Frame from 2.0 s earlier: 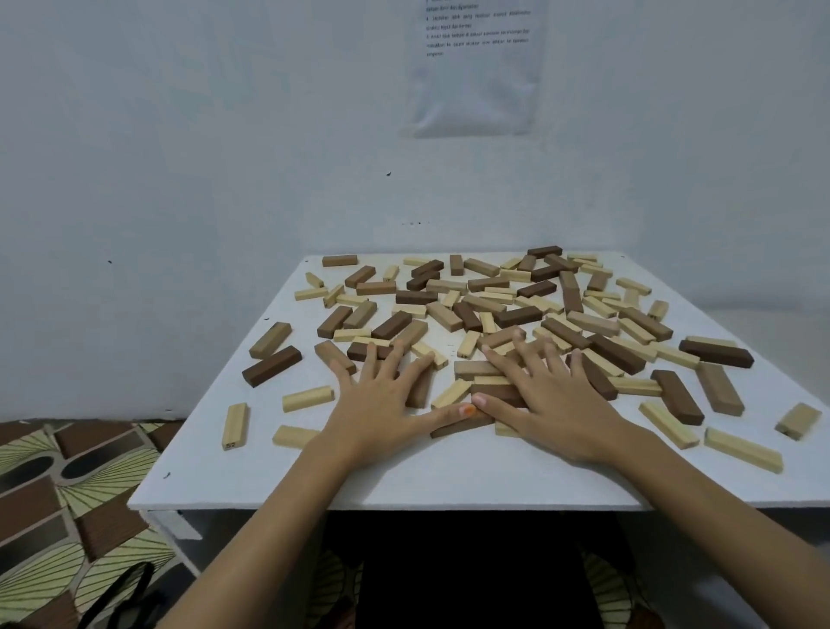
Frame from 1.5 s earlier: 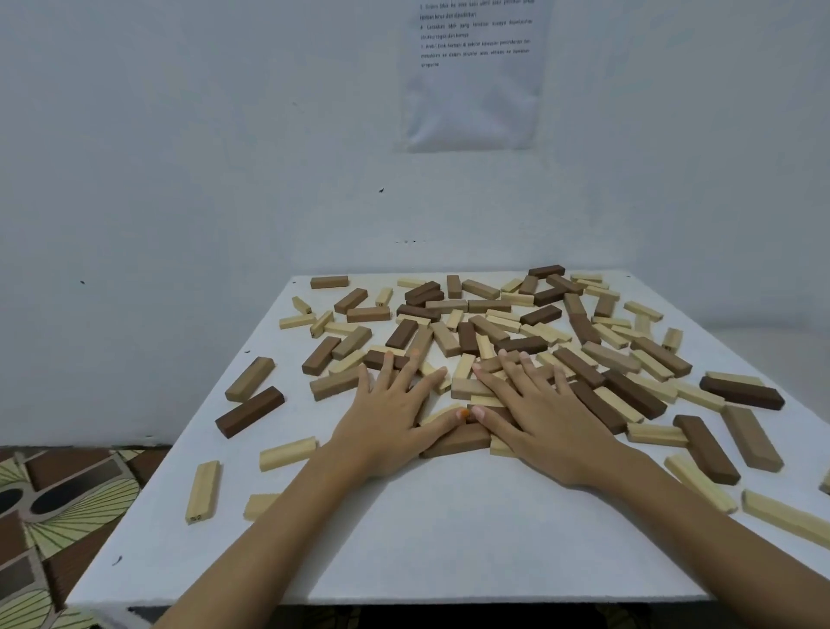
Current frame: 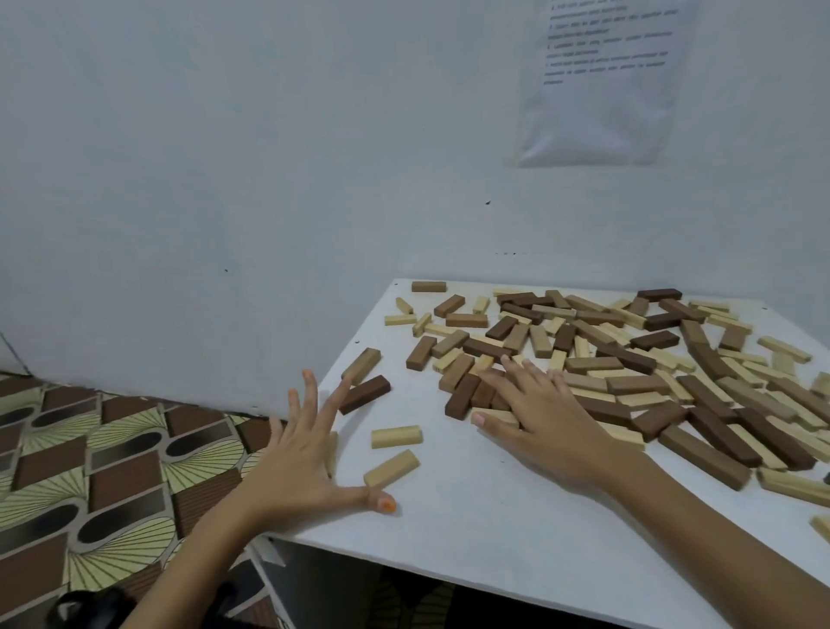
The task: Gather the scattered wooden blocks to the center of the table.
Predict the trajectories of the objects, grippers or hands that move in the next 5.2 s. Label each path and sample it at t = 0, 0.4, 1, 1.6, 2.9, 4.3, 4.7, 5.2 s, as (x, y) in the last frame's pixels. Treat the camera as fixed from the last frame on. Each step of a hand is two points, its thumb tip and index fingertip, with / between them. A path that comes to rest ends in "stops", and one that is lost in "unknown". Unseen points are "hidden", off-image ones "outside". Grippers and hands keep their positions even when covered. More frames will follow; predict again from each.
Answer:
dark brown wooden block: (364, 394) (374, 390) (421, 374) (438, 365) (424, 364) stops
pale wooden block: (331, 453) hidden hidden hidden (403, 386) stops
pale wooden block: (397, 436) (399, 430) (420, 400) (426, 399) (419, 392) stops
pale wooden block: (390, 469) (415, 445) (448, 414) (460, 391) stops
dark brown wooden block: outside outside outside outside outside (775, 382) stops
tan wooden block: hidden hidden hidden hidden outside (791, 408) stops
pale wooden block: outside outside outside outside outside outside (801, 497) (736, 460)
pale wooden block: outside outside outside outside outside outside (747, 477) (709, 448)
dark brown wooden block: outside outside outside outside outside outside (690, 403) (690, 403)
left hand: (393, 507)/(347, 370) (415, 461)/(391, 348) (455, 417)/(436, 333) (459, 360)/(450, 319) (760, 474)/(746, 409) (747, 491)/(735, 414) (637, 446)/(616, 380) (639, 431)/(622, 373)
right hand: (478, 414)/(475, 369) (487, 416)/(485, 364) (526, 387)/(518, 348) (535, 380)/(534, 344) outside outside (737, 490)/(745, 408) (673, 445)/(689, 384)

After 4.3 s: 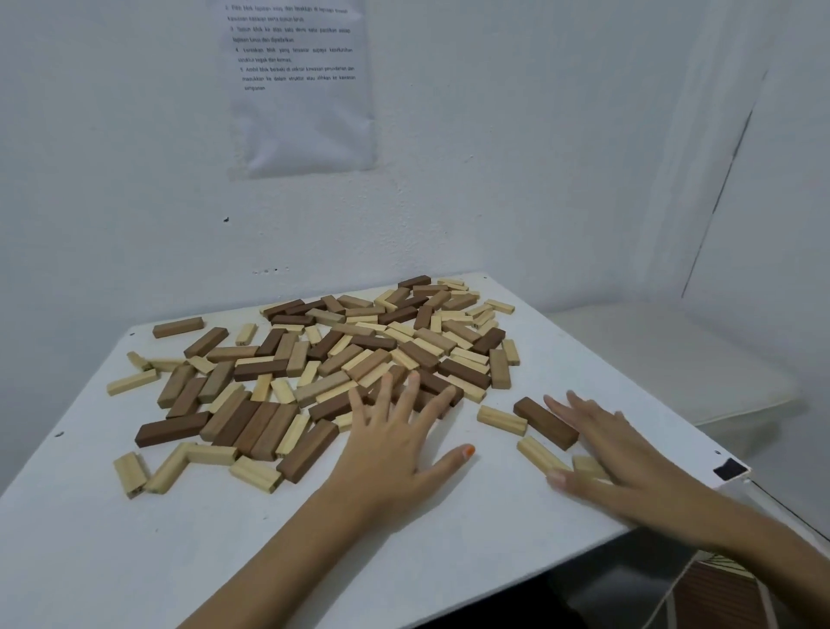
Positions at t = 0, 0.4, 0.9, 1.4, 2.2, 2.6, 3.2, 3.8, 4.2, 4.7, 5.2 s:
pale wooden block: (590, 467) (505, 432) (460, 422) (473, 454) (473, 454) (473, 454) (473, 454) (473, 454) (473, 454) hidden hidden
pale wooden block: (543, 458) (475, 429) (445, 417) (432, 444) (432, 444) (432, 444) (432, 444) (432, 444) (432, 444) (421, 446) (402, 429)
dark brown wooden block: (545, 421) (427, 382) (427, 382) (425, 381) (427, 386) (431, 391) (367, 314) hidden hidden hidden hidden
left hand: (467, 448)/(457, 381) (386, 443)/(373, 379) (389, 425)/(376, 370) (392, 407)/(376, 372) (396, 412)/(364, 406) (391, 411)/(352, 424) (330, 292)/(310, 325) (320, 300)/(322, 329) (311, 380)/(313, 369) (315, 441)/(270, 403) (329, 432)/(272, 419)
right hand: (562, 490)/(539, 406) (467, 446)/(467, 371) (414, 429)/(430, 363) (404, 398)/(428, 367) (409, 414)/(431, 377) (413, 419)/(431, 383) (344, 326)/(371, 320) (366, 289)/(354, 294) (392, 389)/(390, 385) (396, 448)/(420, 440) (382, 434)/(410, 421)

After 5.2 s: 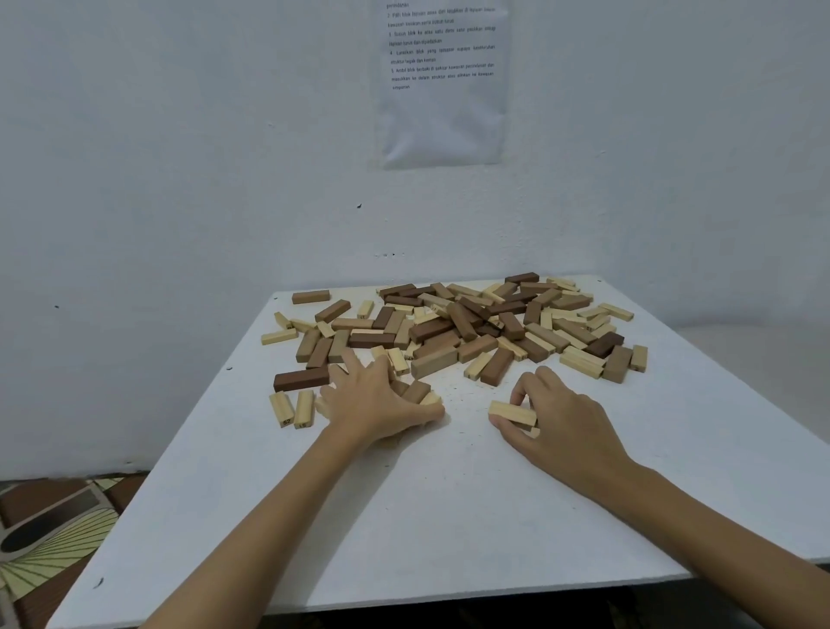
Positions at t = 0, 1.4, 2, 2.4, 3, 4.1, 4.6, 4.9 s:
dark brown wooden block: (301, 379) (301, 379) (301, 379) (301, 379) (310, 378) (414, 273) hidden hidden
left hand: (440, 405)/(390, 385) (454, 280)/(445, 272) (385, 288)/(385, 300) (321, 328)/(319, 330) (335, 395)/(331, 364) (438, 264)/(418, 299) (445, 245)/(465, 285) (400, 237)/(437, 268)
right hand: (491, 415)/(520, 408) (492, 281)/(476, 283) (443, 276)/(432, 275) (382, 344)/(369, 339) (356, 386)/(366, 381) (480, 253)/(486, 288) (497, 259)/(470, 274) (489, 255)/(466, 265)

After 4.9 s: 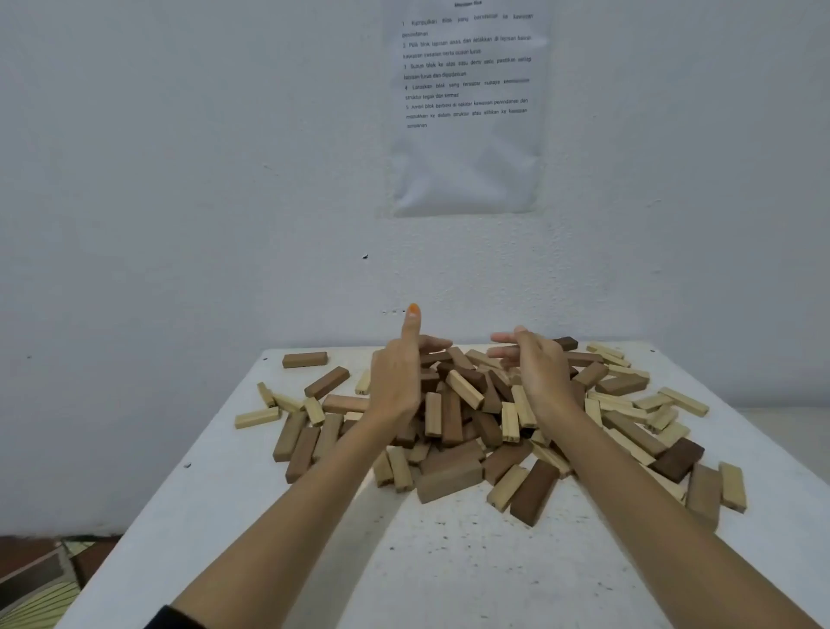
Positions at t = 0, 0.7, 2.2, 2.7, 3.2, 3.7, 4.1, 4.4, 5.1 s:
medium brown wooden block: (305, 359) (305, 359) (305, 359) (305, 359) (305, 359) (305, 359) (305, 359) (311, 360) (325, 360)
pale wooden block: (257, 418) hidden (330, 430) (372, 407) (437, 353) (497, 373) (496, 390) hidden hidden
left hand: (409, 308)/(454, 343) (307, 418)/(302, 389) (364, 432)/(341, 405) (414, 406)/(377, 396) (479, 352)/(447, 348) (516, 360)/(500, 369) (488, 352)/(473, 353) (354, 351)/(344, 345) (357, 393)/(334, 338)
right hand: (522, 328)/(491, 338) (354, 429)/(351, 383) (393, 370)/(401, 332) (473, 385)/(468, 364) (564, 331)/(557, 358) (583, 360)/(574, 387) (551, 331)/(544, 340) (441, 312)/(446, 305) (390, 390)/(387, 341)

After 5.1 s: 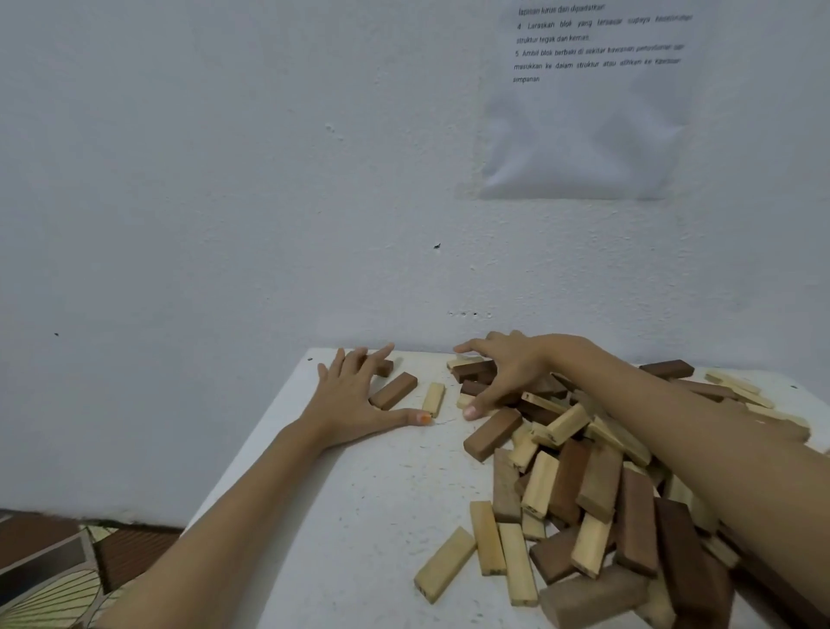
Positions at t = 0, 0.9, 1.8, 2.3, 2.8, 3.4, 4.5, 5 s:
medium brown wooden block: (379, 367) (399, 400) hidden hidden hidden hidden hidden hidden
medium brown wooden block: (393, 390) (418, 414) (466, 362) (597, 404) hidden hidden hidden hidden
left hand: (427, 418)/(392, 341) (451, 433)/(417, 390) (481, 363)/(462, 394) (647, 393)/(617, 381) (676, 406)/(653, 386) outside outside outside/(746, 412)
right hand: (462, 414)/(452, 348) (485, 405)/(461, 370) (536, 356)/(546, 351) (645, 444)/(638, 407) (706, 460)/(678, 382) outside outside outside

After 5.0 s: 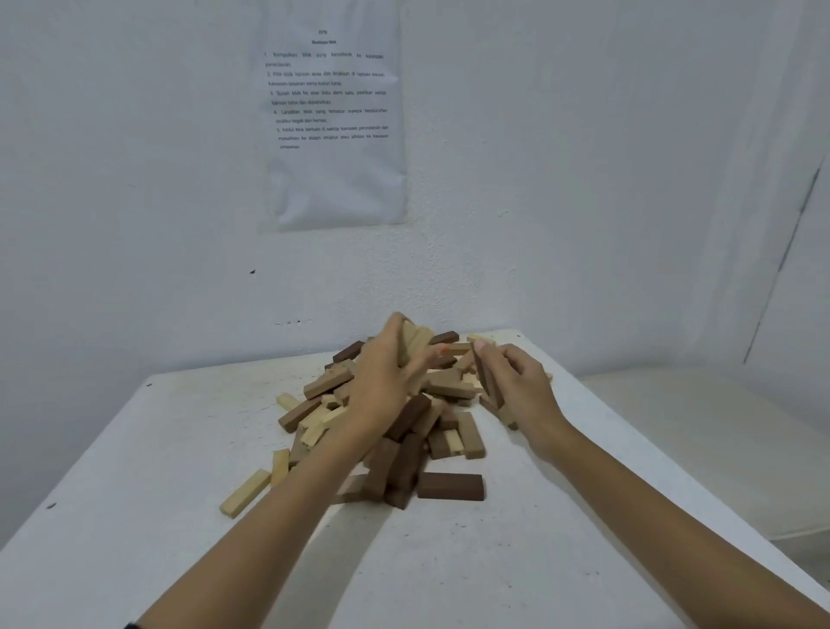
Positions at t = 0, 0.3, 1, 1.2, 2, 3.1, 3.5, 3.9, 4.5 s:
dark brown wooden block: (489, 376) (395, 346) hidden hidden hidden hidden hidden hidden hidden
left hand: (447, 341)/(411, 347) (381, 338)/(352, 354) (346, 333)/(367, 338) (384, 319)/(400, 325) (483, 364)/(474, 336) (467, 358)/(466, 340) (464, 369)/(464, 332) (465, 373)/(465, 336) (470, 349)/(479, 305)
right hand: (478, 342)/(479, 370) (381, 338)/(388, 351) (401, 350)/(384, 338) (456, 333)/(440, 329) (485, 373)/(472, 326) (482, 346)/(473, 340) (476, 350)/(478, 333) (479, 343)/(490, 334) (482, 338)/(484, 332)

